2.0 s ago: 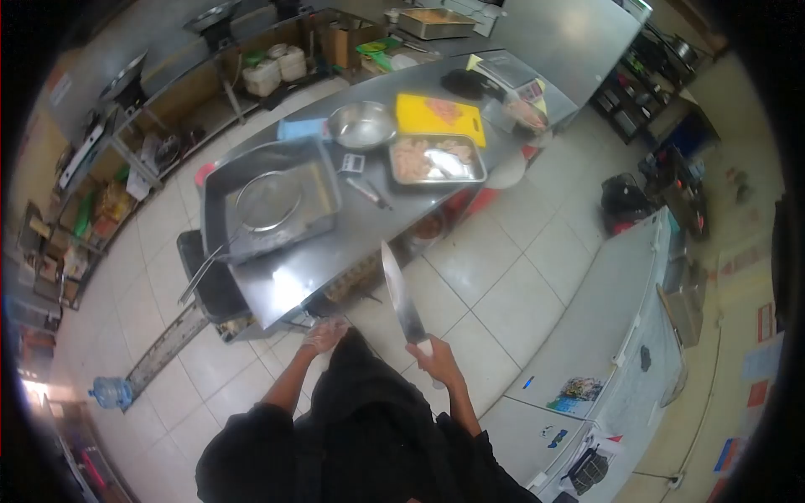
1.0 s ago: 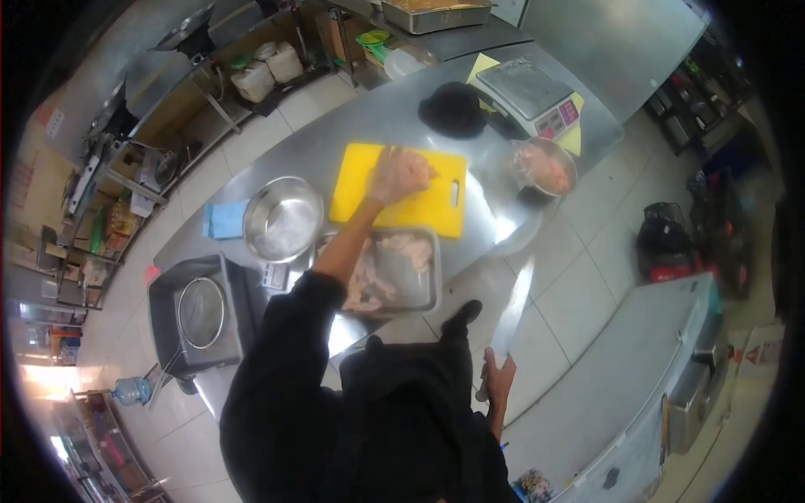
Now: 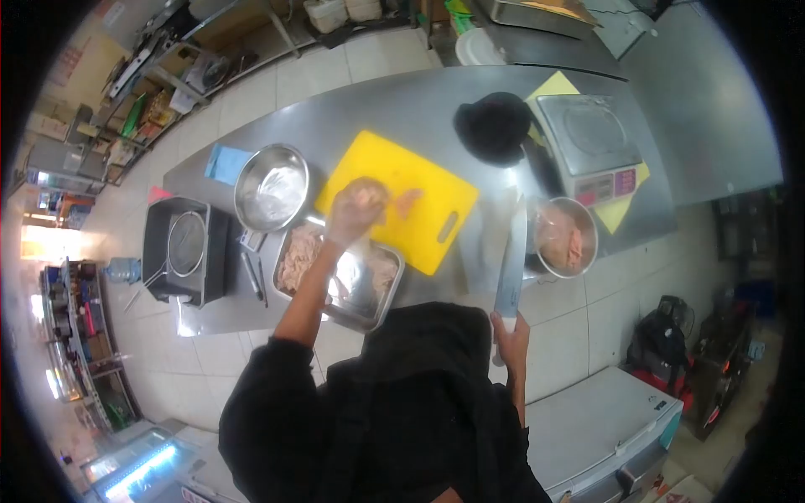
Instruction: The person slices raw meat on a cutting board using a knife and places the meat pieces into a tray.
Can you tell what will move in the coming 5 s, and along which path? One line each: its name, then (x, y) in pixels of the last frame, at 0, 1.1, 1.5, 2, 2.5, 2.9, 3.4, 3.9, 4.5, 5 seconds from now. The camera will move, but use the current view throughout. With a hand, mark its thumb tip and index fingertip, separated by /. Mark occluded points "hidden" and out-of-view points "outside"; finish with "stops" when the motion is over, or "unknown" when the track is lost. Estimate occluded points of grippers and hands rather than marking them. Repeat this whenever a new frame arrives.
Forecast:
large knife with white handle: (509, 277) (516, 243) (498, 226) (452, 231) (444, 233) (450, 237) (441, 236) (445, 234) (446, 236) (436, 242)
handful of raw meat slices: (369, 197) (330, 273) (330, 273) hidden hidden hidden hidden hidden hidden hidden
raw meat slice: (406, 201) (397, 202) (358, 285) hidden hidden hidden hidden hidden hidden hidden
left hand: (382, 202)/(383, 189) (400, 200)/(401, 198) (365, 274)/(357, 265) (344, 265)/(337, 262) (373, 266)/(367, 259) (359, 257)/(355, 250) (328, 256)/(318, 253) (365, 281)/(356, 282) (367, 279)/(363, 274) (335, 243)/(327, 239)
right hand: (493, 314)/(496, 317) (523, 282)/(524, 278) (506, 267)/(509, 265) (469, 275)/(474, 271) (456, 278)/(462, 273) (460, 282)/(465, 279) (452, 282)/(458, 279) (456, 280)/(462, 277) (457, 281)/(462, 278) (450, 288)/(456, 284)

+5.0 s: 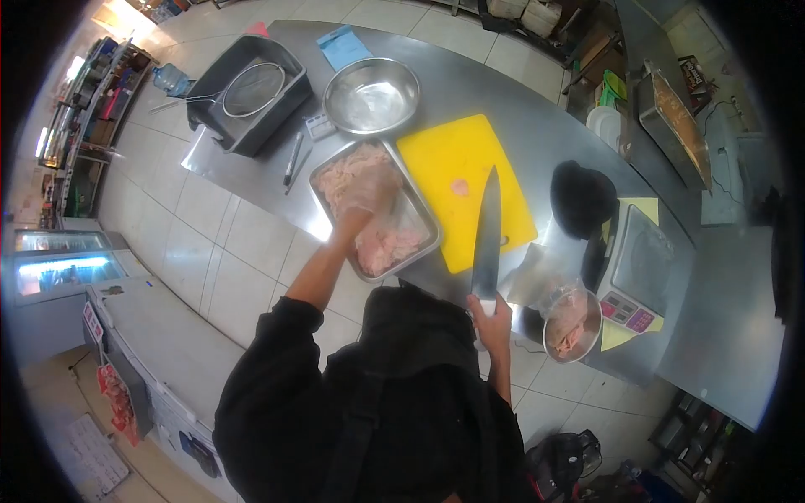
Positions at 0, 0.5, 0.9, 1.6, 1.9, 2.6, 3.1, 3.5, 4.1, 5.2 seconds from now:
large knife with white handle: (487, 251) (485, 251) (495, 257) (540, 279) (602, 310) (610, 375) (593, 287) (487, 240) (508, 211) (492, 180)
strip of raw meat: hidden hidden hidden hidden hidden (587, 348) (487, 215) (485, 210) (471, 198) (487, 196)
left hand: (396, 186)/(390, 177) (379, 191)/(371, 188) (455, 192)/(455, 183) (397, 230)/(401, 217) (497, 250)/(512, 245) (601, 342)/(605, 336) (475, 216)/(471, 204) (483, 216)/(479, 205) (440, 186)/(443, 174) (486, 196)/(491, 197)
right hand: (470, 298)/(475, 297) (469, 295)/(474, 297) (478, 297)/(481, 301) (510, 309)/(509, 312) (564, 324)/(564, 324) (588, 376)/(582, 377) (561, 316)/(559, 319) (486, 281)/(493, 279) (504, 244)/(511, 245) (489, 224)/(498, 219)

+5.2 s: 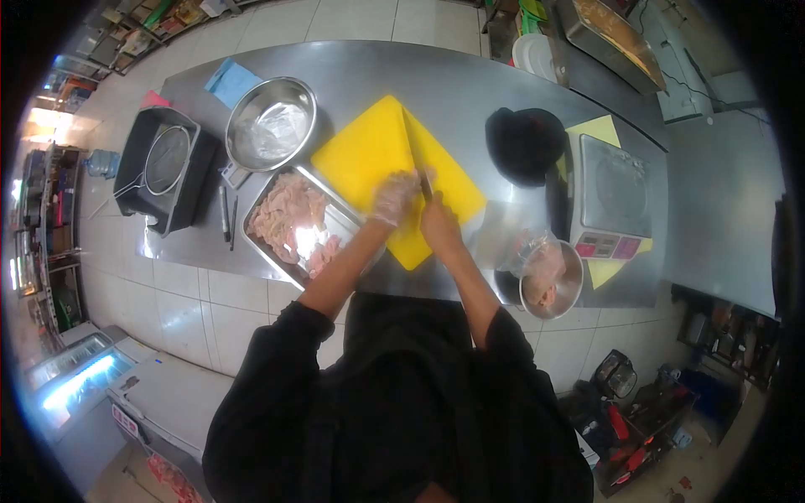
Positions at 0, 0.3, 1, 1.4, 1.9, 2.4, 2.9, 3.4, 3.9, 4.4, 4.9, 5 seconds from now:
large knife with white handle: (418, 163) (431, 212) (432, 212) (439, 211) (420, 212) (424, 213) (420, 219) (408, 177) (408, 171) (420, 197) (412, 212) (408, 212)
left hand: (418, 181)/(425, 178) (419, 182)/(425, 177) (405, 178)/(402, 177) (393, 179)/(383, 175) (399, 187)/(397, 185) (400, 189)/(405, 181) (395, 185)/(391, 184) (391, 185)/(390, 183) (396, 192)/(389, 191) (398, 192)/(390, 176) (384, 202)/(380, 184) (386, 201)/(381, 183)
right hand: (429, 209)/(437, 201) (440, 254)/(449, 240) (444, 256)/(450, 247) (443, 253)/(450, 249) (430, 254)/(436, 249) (427, 261)/(430, 251) (430, 267)/(431, 252) (415, 220)/(418, 207) (416, 214)/(420, 203) (429, 241)/(435, 227) (424, 258)/(435, 245) (422, 259)/(433, 247)

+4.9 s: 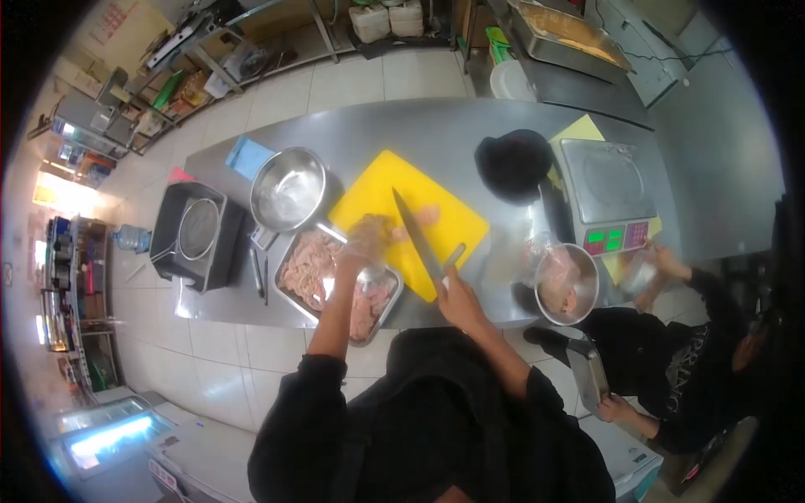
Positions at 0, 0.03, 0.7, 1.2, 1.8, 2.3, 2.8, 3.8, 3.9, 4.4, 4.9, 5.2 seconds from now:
large knife with white handle: (420, 245) (417, 246) (422, 248) (451, 234) (483, 247) (468, 247) (458, 248) (472, 226) (463, 231) (461, 238) stops
strip of raw meat: (421, 219) (421, 218) (423, 218) (425, 218) (405, 214) (395, 223) hidden hidden hidden hidden hidden hidden
left hand: (395, 242)/(390, 227) (397, 241)/(391, 226) (399, 235)/(390, 230) (415, 222)/(417, 208) (414, 223)/(418, 222) (404, 229)/(405, 227) (340, 280)/(339, 257) (523, 257)/(522, 246) (528, 260)/(527, 252) (555, 255)/(539, 225) (538, 252)/(544, 247) (544, 267)/(545, 259)
right hand: (437, 284)/(446, 271) (436, 285)/(445, 273) (437, 286)/(445, 275) (457, 276)/(466, 269) (479, 283)/(487, 281) (470, 284)/(478, 281) (461, 280)/(467, 275) (480, 283)/(479, 284) (474, 283)/(473, 284) (477, 289)/(481, 276) stops

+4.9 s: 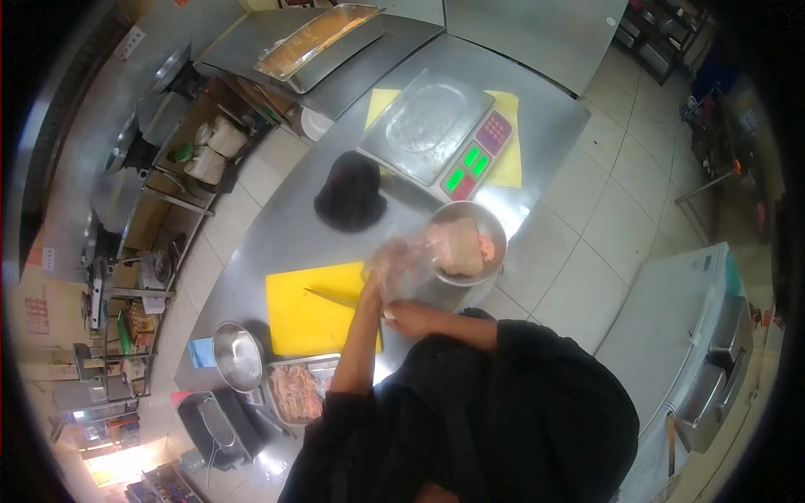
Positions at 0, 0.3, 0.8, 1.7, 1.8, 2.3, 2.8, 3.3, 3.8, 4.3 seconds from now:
large knife with white handle: (340, 301) (342, 301) (341, 311) (336, 302) (369, 304) (351, 299) (350, 305) (352, 310) (342, 317) (318, 299)
strip of raw meat: hidden hidden hidden (304, 262) (297, 288) (329, 305) (322, 311) (335, 304) stops
left hand: (407, 251)/(412, 240) (430, 252)/(430, 242) (435, 244)/(434, 236) (313, 258)/(315, 253) (303, 287)/(303, 280) (337, 303)/(325, 300) (318, 306)/(327, 303) (330, 316)/(329, 312) (326, 310)/(326, 308) (331, 308)/(331, 309)
right hand: (388, 323)/(384, 309) (388, 322)/(385, 310) (387, 327)/(379, 317) (387, 316)/(384, 303) (389, 316)/(387, 302) (381, 318)/(384, 307) (378, 325)/(380, 316) (384, 329)/(387, 321) (376, 335)/(380, 327) (350, 320)/(350, 305)

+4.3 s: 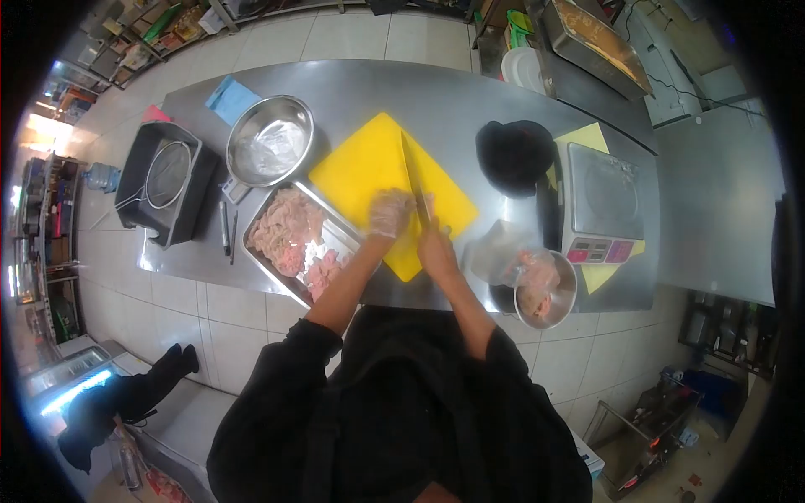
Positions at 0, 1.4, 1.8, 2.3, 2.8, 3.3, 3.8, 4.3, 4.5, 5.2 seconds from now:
large knife with white handle: (416, 189) (403, 228) (405, 231) (404, 192) (415, 226) (370, 220) (431, 232) (461, 233) (447, 232) (454, 261)
strip of raw meat: (425, 204) (419, 206) (420, 206) (421, 206) (407, 209) (290, 259) hidden hidden hidden hidden
raw meat piece: hidden hidden hidden hidden hidden hidden hidden (554, 313) (554, 313) (538, 296)
left hand: (411, 205)/(408, 204) (382, 212)/(381, 206) (388, 210)/(384, 212) (381, 215)/(381, 207) (408, 210)/(406, 203) (284, 252)/(280, 236) (499, 272)/(507, 266) (523, 268)/(518, 255) (523, 278)/(518, 258) (540, 306)/(542, 300)
right hand: (423, 235)/(433, 225) (419, 269)/(426, 262) (417, 276)/(425, 264) (413, 235)/(421, 218) (427, 265)/(434, 253) (388, 265)/(394, 256) (435, 291)/(437, 278) (453, 299)/(460, 288) (449, 296)/(458, 281) (442, 333)/(450, 309)

